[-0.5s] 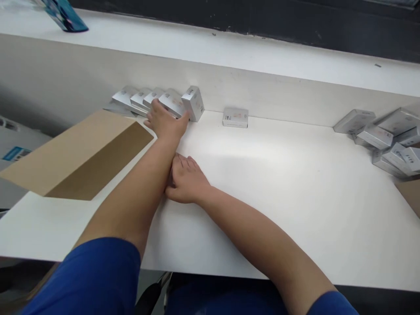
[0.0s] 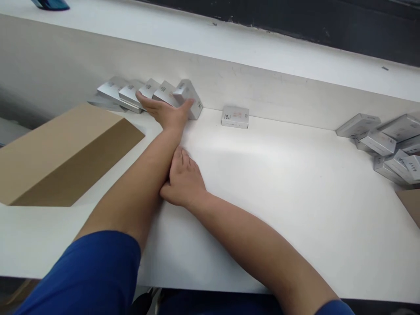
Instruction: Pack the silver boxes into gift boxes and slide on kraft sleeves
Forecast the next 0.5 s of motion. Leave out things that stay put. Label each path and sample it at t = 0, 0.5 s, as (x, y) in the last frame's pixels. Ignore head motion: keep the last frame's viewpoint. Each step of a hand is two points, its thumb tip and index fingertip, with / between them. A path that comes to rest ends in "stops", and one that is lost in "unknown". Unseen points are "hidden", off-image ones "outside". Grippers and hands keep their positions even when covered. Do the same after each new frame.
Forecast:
left hand: (195, 95)/(148, 92) (194, 111)/(152, 96)

